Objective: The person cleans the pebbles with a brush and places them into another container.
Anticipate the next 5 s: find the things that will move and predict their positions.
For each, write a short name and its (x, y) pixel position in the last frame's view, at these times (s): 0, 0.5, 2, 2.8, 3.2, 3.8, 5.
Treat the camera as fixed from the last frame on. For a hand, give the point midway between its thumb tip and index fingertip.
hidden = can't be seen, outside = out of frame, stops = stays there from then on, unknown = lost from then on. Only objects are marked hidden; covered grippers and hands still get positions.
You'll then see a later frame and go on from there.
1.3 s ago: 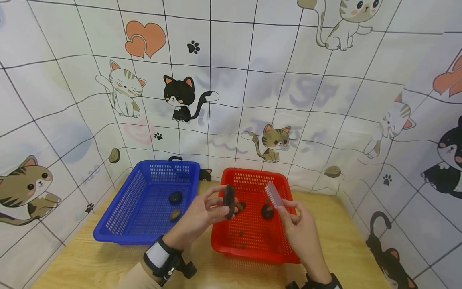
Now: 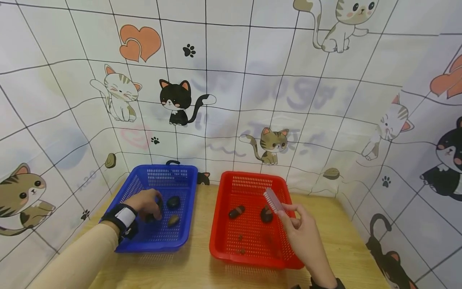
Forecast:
pink brush: (275, 204) (277, 203) (281, 204) (281, 203) (281, 203) (284, 201) (261, 207)
elongated dark pebble: (237, 212) (237, 212) hidden hidden hidden (255, 198) (247, 202)
left hand: (162, 209) (164, 203) (247, 216) (246, 208) (247, 213) (258, 206) (249, 195)
right hand: (282, 209) (283, 208) (287, 209) (287, 208) (287, 208) (289, 207) (264, 211)

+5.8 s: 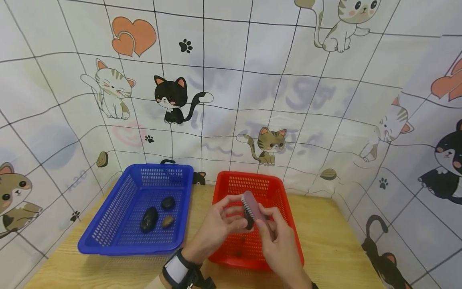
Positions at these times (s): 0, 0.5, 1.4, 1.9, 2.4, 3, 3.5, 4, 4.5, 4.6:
elongated dark pebble: (248, 214) (244, 215) (248, 214) (248, 217) (243, 212) (238, 203) (239, 204) (242, 208) (248, 219) (246, 216)
left hand: (249, 205) (247, 205) (249, 207) (248, 208) (244, 204) (240, 198) (241, 199) (244, 203) (249, 212) (248, 210)

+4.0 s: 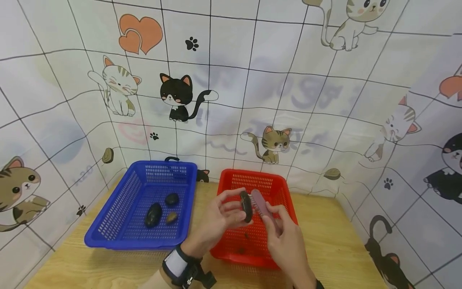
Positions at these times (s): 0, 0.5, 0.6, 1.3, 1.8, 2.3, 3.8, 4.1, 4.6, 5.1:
elongated dark pebble: (246, 206) (252, 217) (250, 214) (249, 208) (243, 208) (246, 211) (244, 207) (245, 209) (243, 205) (248, 211)
left hand: (248, 201) (253, 210) (251, 208) (251, 203) (247, 204) (251, 208) (248, 203) (251, 206) (246, 197) (250, 200)
right hand: (264, 214) (262, 214) (264, 214) (271, 211) (270, 211) (261, 218) stops

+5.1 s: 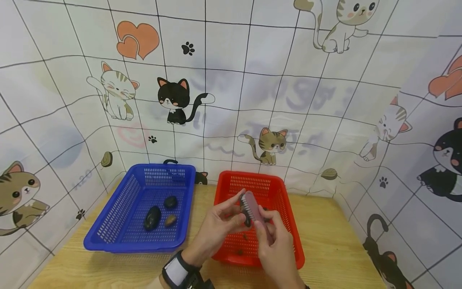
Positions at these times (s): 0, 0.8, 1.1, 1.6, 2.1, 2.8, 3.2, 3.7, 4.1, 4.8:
pink brush: (253, 210) (250, 212) (253, 210) (253, 210) (255, 209) (247, 213) (256, 208) (249, 211) (245, 215) (245, 214)
elongated dark pebble: (245, 211) (240, 208) (241, 209) (240, 207) (241, 207) (234, 203) (238, 207) (243, 216) (233, 202) (236, 205)
left hand: (247, 201) (243, 200) (245, 199) (243, 200) (245, 201) (239, 200) (241, 203) (247, 207) (237, 200) (242, 203)

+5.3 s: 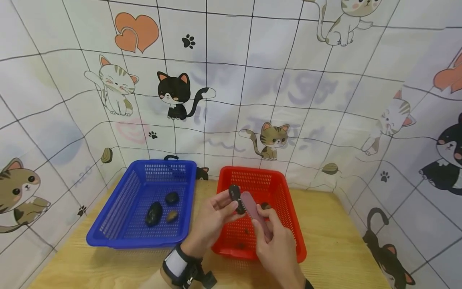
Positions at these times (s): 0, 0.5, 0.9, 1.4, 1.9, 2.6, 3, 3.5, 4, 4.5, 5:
pink brush: (253, 210) (253, 201) (246, 205) (257, 206) (283, 195) (279, 197) stops
elongated dark pebble: (237, 199) (236, 198) (239, 206) (233, 195) (239, 199) (240, 198) (237, 202) (214, 195) (177, 178) hidden hidden
left hand: (241, 196) (242, 196) (244, 197) (236, 191) (244, 193) (247, 197) (246, 197) (222, 191) (185, 174) (186, 187) (182, 187)
right hand: (255, 217) (257, 207) (251, 211) (261, 211) (287, 201) (284, 202) stops

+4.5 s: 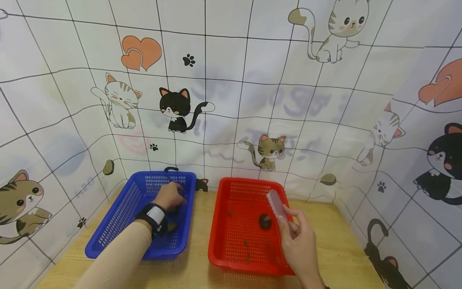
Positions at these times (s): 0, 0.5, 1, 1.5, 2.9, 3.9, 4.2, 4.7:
pink brush: (277, 206) (277, 207) (279, 206) (283, 202) (294, 202) (294, 201) (291, 202) (275, 205)
round dark pebble: (265, 221) (265, 221) (265, 221) (265, 221) hidden (272, 215) (263, 207) (259, 211)
left hand: (185, 197) (182, 198) (201, 183) (243, 196) (271, 223) (275, 223) (270, 212) (264, 209)
right hand: (282, 213) (282, 213) (284, 211) (289, 210) (298, 206) (298, 206) (296, 207) (281, 212)

